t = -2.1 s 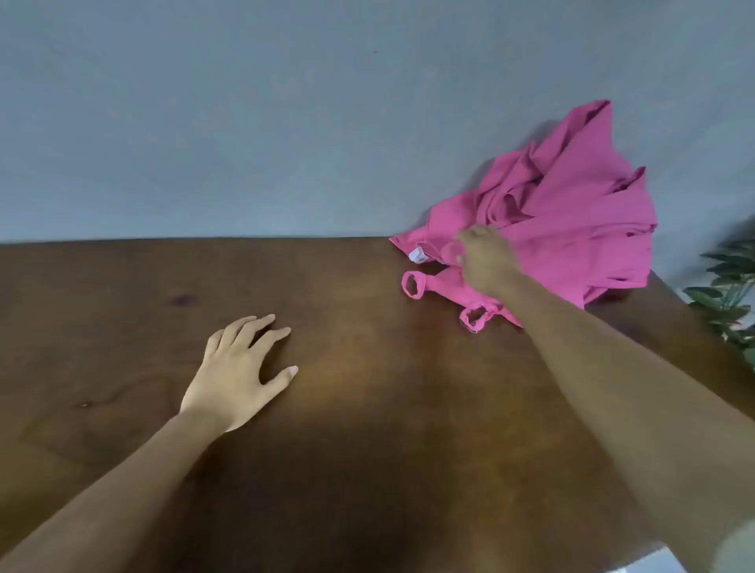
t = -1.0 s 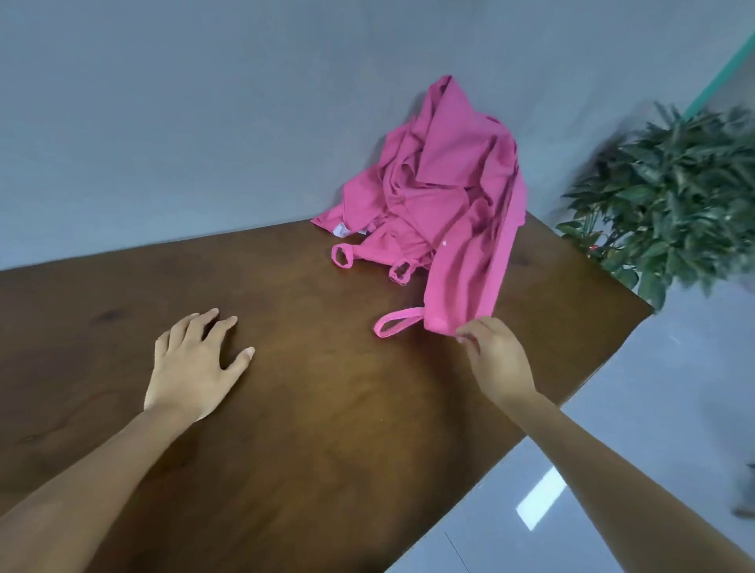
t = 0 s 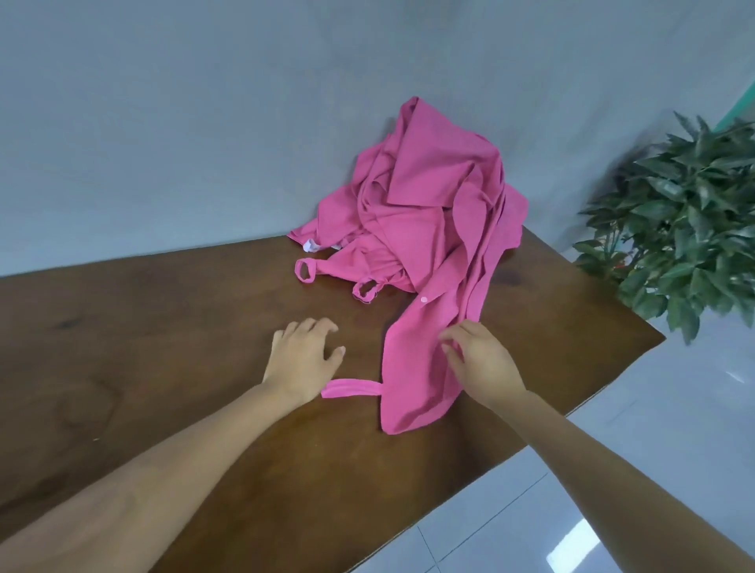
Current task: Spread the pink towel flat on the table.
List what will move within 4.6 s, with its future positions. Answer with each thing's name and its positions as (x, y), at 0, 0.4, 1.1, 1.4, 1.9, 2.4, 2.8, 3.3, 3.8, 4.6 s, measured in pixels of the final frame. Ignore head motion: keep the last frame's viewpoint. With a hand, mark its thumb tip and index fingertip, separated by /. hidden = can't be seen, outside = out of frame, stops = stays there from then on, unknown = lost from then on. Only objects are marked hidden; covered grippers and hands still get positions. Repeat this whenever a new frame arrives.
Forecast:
pink towel: (442, 260) (453, 270) (461, 267) (464, 280) (446, 304) (376, 420) (342, 487) outside outside hidden
left hand: (341, 344)/(336, 329) (409, 319)/(400, 309) (417, 312)/(416, 327) (398, 320)/(395, 339) (339, 335)/(323, 364) (150, 481)/(121, 513) outside outside unknown
right hand: (451, 346)/(443, 342) (474, 287)/(463, 276) (490, 245)/(471, 246) (516, 244)/(495, 242) (519, 263)/(532, 255) (410, 518)/(434, 512) outside outside outside unknown

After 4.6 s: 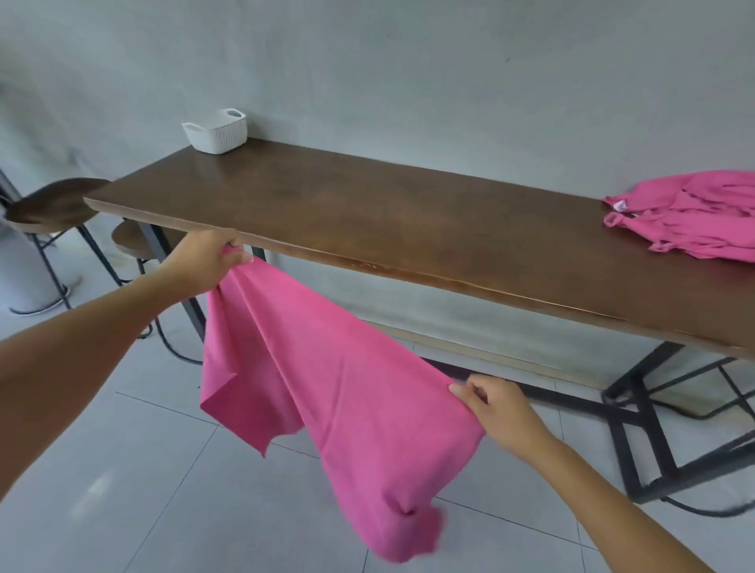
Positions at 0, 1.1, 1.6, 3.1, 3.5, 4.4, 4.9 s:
pink towel: (354, 402) (265, 404) (306, 370) (358, 265) (360, 256) (382, 221) (392, 207)
left hand: (248, 259)/(229, 264) (169, 250)/(146, 256) (206, 248)/(187, 256) (289, 216)/(275, 216) (306, 196)/(292, 196) (340, 165)/(326, 164) (352, 155)/(339, 156)
right hand: (452, 385)/(478, 410) (418, 441)/(419, 448) (453, 358)/(461, 374) (470, 245)/(479, 253) (472, 225)/(477, 233) (478, 187)/(484, 193) (481, 176)/(488, 181)

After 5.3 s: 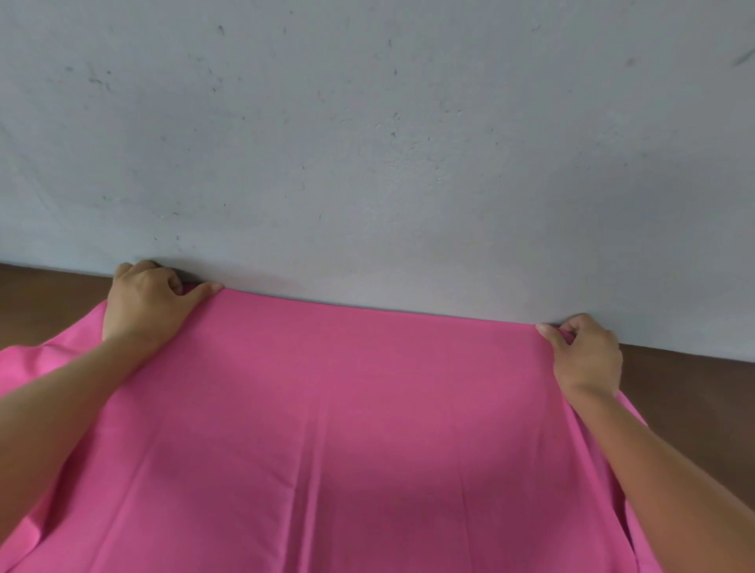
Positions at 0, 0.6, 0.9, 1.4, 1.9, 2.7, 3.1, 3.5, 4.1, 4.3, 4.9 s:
pink towel: (348, 447) (343, 499) (324, 557) outside outside outside outside outside outside outside outside
left hand: (214, 291)/(174, 311) (181, 372)/(155, 369) (105, 530)/(94, 505) outside outside outside unknown
right hand: (541, 325)/(559, 340) (503, 357)/(523, 340) (387, 459)/(400, 424) outside outside outside outside outside outside outside outside

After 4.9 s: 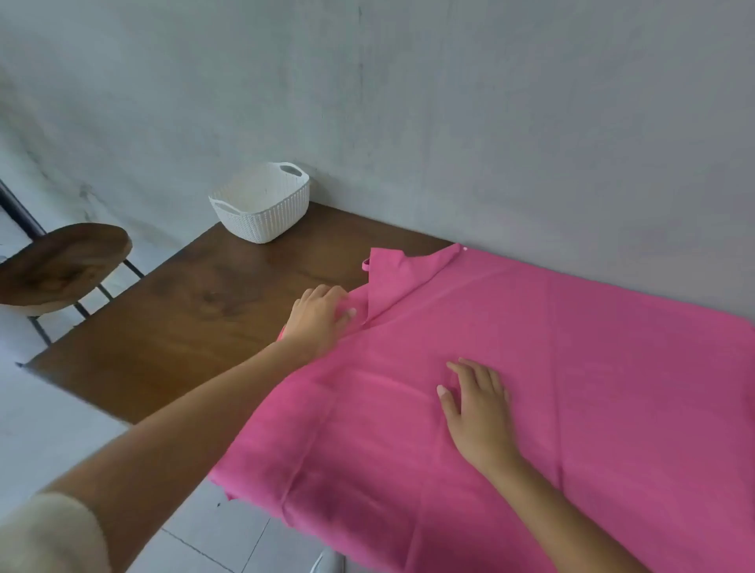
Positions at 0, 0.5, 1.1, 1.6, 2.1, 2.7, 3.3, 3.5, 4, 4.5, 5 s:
pink towel: (531, 413) (532, 413) (534, 429) (535, 424) (511, 393) (506, 389) (508, 402) (506, 405) (499, 421) stops
left hand: (349, 310)/(345, 305) (383, 265)/(377, 257) (422, 317)/(426, 317) (424, 310)/(420, 310) (379, 226)/(376, 231) (349, 228)/(344, 219) (387, 238)/(378, 222) (388, 237)/(378, 222) (392, 281)/(390, 261) (511, 392)/(501, 376) outside/(719, 554)
right hand: (444, 390)/(451, 369) (451, 352)/(457, 337) (477, 304)/(480, 297) (445, 282)/(438, 282) (418, 243)/(421, 237) (433, 300)/(431, 289) (455, 316)/(478, 304) (458, 318)/(478, 306) (495, 369)/(504, 356) (651, 508)/(646, 489) outside

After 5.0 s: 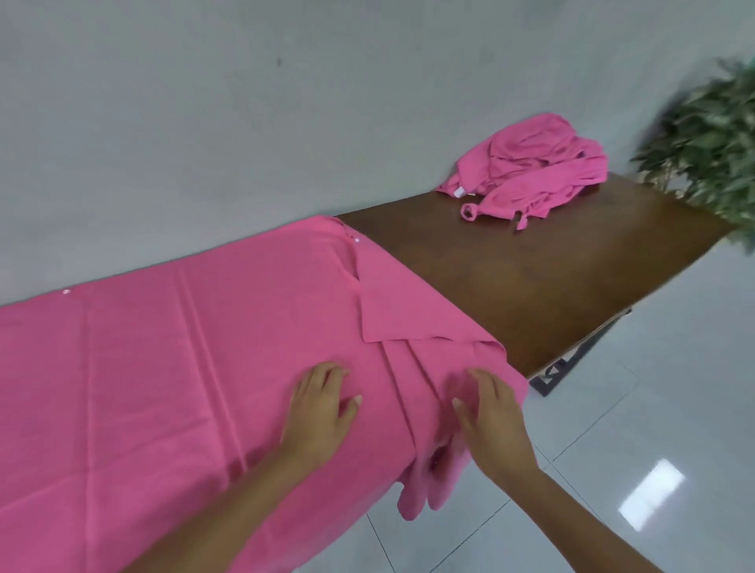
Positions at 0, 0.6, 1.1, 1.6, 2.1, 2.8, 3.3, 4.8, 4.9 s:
pink towel: (224, 402) (264, 365) (271, 352) (285, 353) (326, 368) (352, 369) (369, 365) (379, 324) (382, 314)
left hand: (357, 394)/(347, 376) (388, 390)/(366, 365) (386, 393)/(366, 370) (383, 391)/(369, 371) (400, 380)/(373, 367) (406, 378)/(373, 364) (405, 378)/(373, 363) (434, 281)/(418, 271) (440, 273)/(427, 265)
right hand: (457, 397)/(468, 373) (502, 357)/(509, 342) (522, 319)/(521, 314) (525, 299)/(528, 296) (559, 325)/(548, 310) (572, 299)/(572, 284) (569, 317)/(587, 301) (495, 270)/(482, 262) (493, 257)/(483, 245)

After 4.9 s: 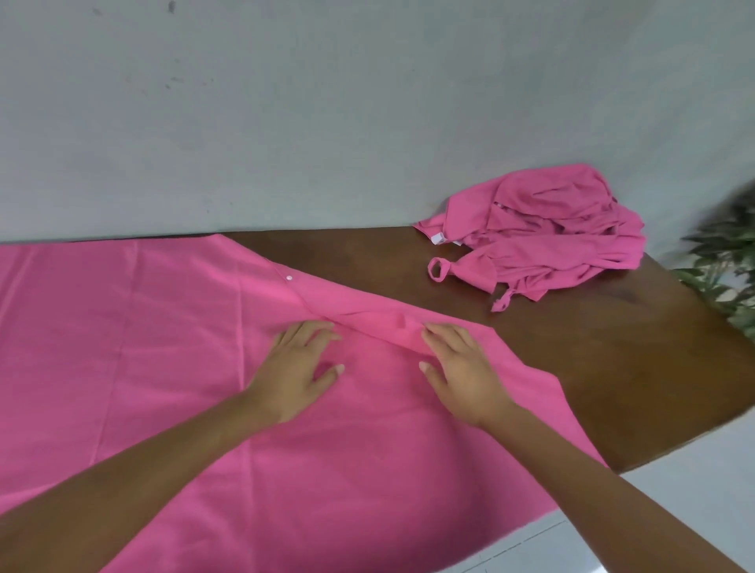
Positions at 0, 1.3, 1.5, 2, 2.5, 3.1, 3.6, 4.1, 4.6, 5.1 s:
pink towel: (230, 408) (353, 360) (353, 360) (353, 360) (353, 360) (315, 381) (292, 375) (296, 370) (293, 379) (293, 379)
bunch of pink towels: (540, 233) (560, 224) (568, 228) (608, 258) (641, 276) (628, 255) stops
left hand: (338, 366)/(337, 342) (402, 316)/(392, 293) (403, 315)/(391, 293) (404, 316)/(388, 295) (404, 317)/(386, 298) (388, 314)/(368, 294) (310, 321)/(279, 297) (316, 314)/(283, 292) (341, 322)/(313, 294) (407, 365)/(398, 327)
right hand: (425, 360)/(424, 333) (445, 236)/(446, 230) (455, 246)/(455, 241) (536, 304)/(524, 311) (603, 340)/(604, 359) (428, 290)/(425, 278) (415, 265)/(422, 250) (419, 249)/(422, 231) (430, 269)/(434, 249) (502, 383)/(505, 353)

